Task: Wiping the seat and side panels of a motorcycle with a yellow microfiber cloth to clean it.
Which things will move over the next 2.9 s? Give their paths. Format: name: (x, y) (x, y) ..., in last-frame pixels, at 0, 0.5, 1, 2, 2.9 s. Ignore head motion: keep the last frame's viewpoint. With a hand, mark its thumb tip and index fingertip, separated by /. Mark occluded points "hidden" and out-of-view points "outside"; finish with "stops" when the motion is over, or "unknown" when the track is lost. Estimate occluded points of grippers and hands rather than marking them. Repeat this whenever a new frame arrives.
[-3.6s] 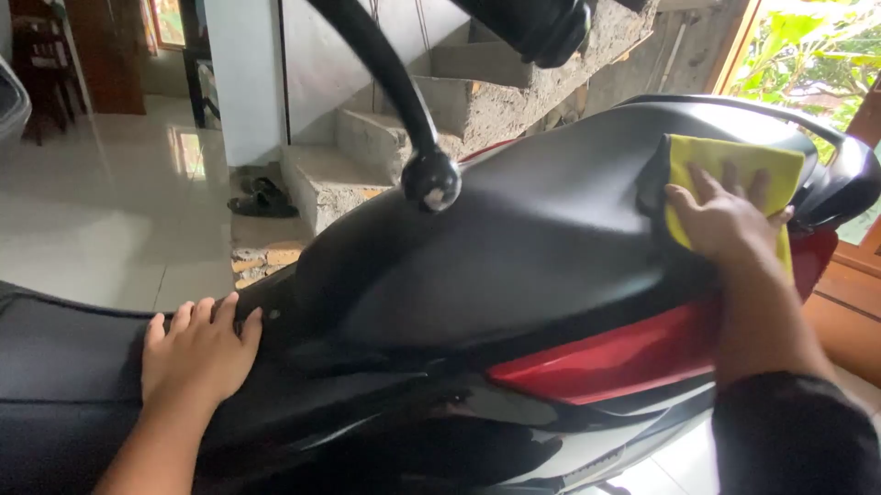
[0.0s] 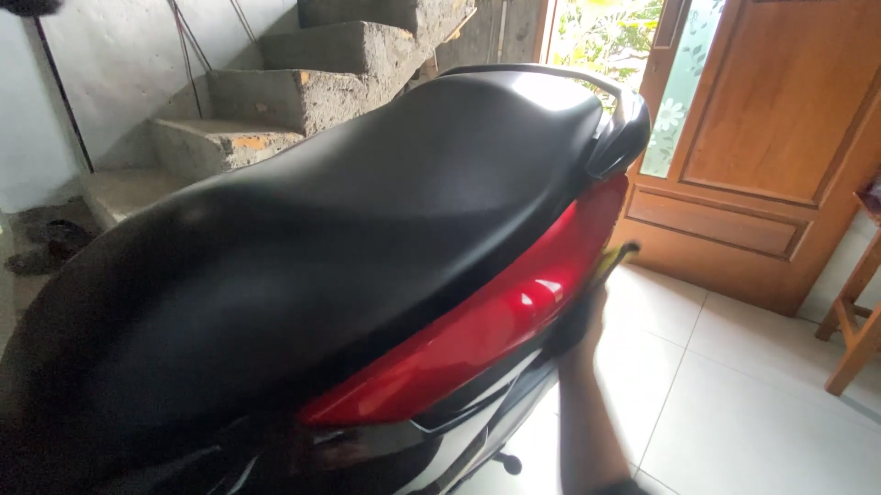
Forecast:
yellow microfiber cloth: (611, 264) (344, 463) (379, 484) (336, 478) (296, 480)
right hand: (588, 292)/(577, 282) outside/(319, 454) outside/(392, 466) outside/(286, 457) outside/(244, 494)

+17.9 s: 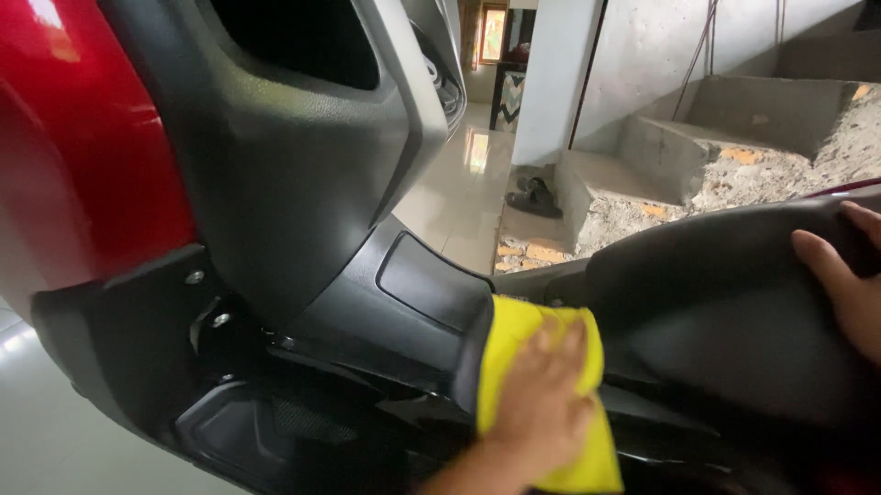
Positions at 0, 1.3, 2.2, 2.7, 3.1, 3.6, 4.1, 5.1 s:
yellow microfiber cloth: (540, 385) (521, 342) (476, 335) (542, 328) (553, 284) (549, 386) (678, 260) (727, 305)
left hand: (594, 386)/(585, 327) (509, 316)/(517, 325) (509, 334)/(518, 349) (568, 287)/(566, 280) (579, 230)/(577, 275) (587, 337)/(569, 299) (748, 193)/(727, 194) (837, 276)/(823, 219)

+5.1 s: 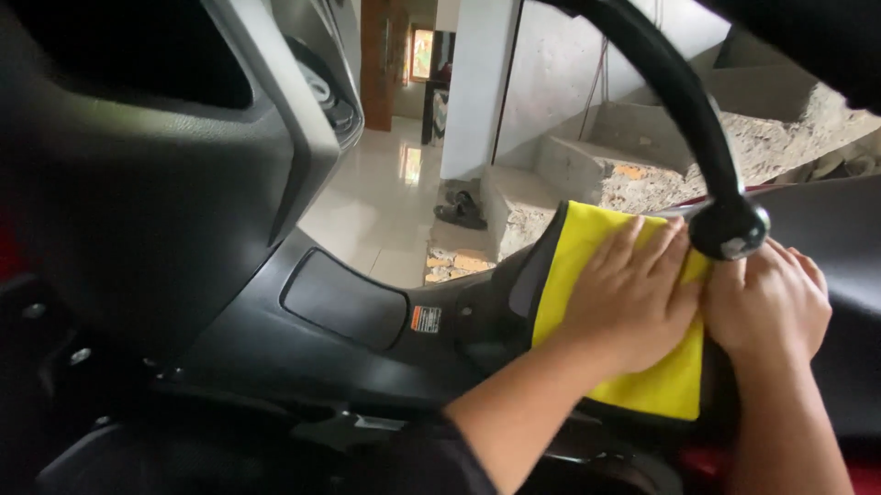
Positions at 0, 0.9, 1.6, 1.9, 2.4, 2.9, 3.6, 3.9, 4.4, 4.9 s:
yellow microfiber cloth: (619, 309) (762, 306) (835, 344) outside (604, 341) outside (575, 346) outside (752, 272) outside
left hand: (697, 279)/(687, 232) (397, 283)/(377, 265) (428, 295)/(392, 295) (431, 297)/(397, 296) (431, 294)/(393, 293) (436, 298)/(398, 295) (424, 291)/(389, 290) (431, 297)/(395, 292) (432, 295)/(396, 294) (434, 298)/(397, 299)
right hand: (738, 245)/(730, 248) (682, 262)/(712, 237) (756, 310)/(768, 269) outside (528, 340)/(544, 277) outside (515, 355)/(517, 305) outside (669, 229)/(682, 196) outside

